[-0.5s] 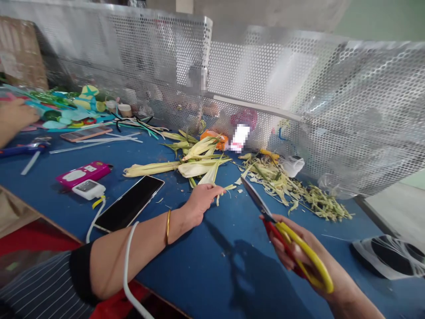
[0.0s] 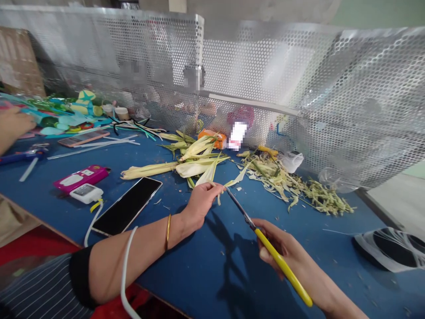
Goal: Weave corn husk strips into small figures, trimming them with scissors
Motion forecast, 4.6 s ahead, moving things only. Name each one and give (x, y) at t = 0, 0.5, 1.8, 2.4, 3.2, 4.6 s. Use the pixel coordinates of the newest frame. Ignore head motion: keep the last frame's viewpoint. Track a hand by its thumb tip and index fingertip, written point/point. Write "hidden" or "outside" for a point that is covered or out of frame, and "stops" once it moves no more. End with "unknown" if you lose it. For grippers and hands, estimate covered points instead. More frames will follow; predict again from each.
scissors with red and yellow handles: (264, 240) (261, 239) (277, 226) (286, 217) (261, 193) (255, 198)
small woven corn husk figure: (221, 189) (224, 193) (220, 190) (214, 180) (216, 182) (238, 204)
left hand: (226, 187)/(224, 192) (231, 194)/(229, 200) (228, 186)/(223, 194) (216, 179)/(216, 183) (218, 182)/(218, 186) (242, 208)/(238, 208)
right hand: (253, 245)/(244, 221) (247, 239)/(241, 224) (266, 220)/(271, 240) (276, 217)/(274, 225) (246, 189)/(246, 193) (241, 204)/(248, 191)

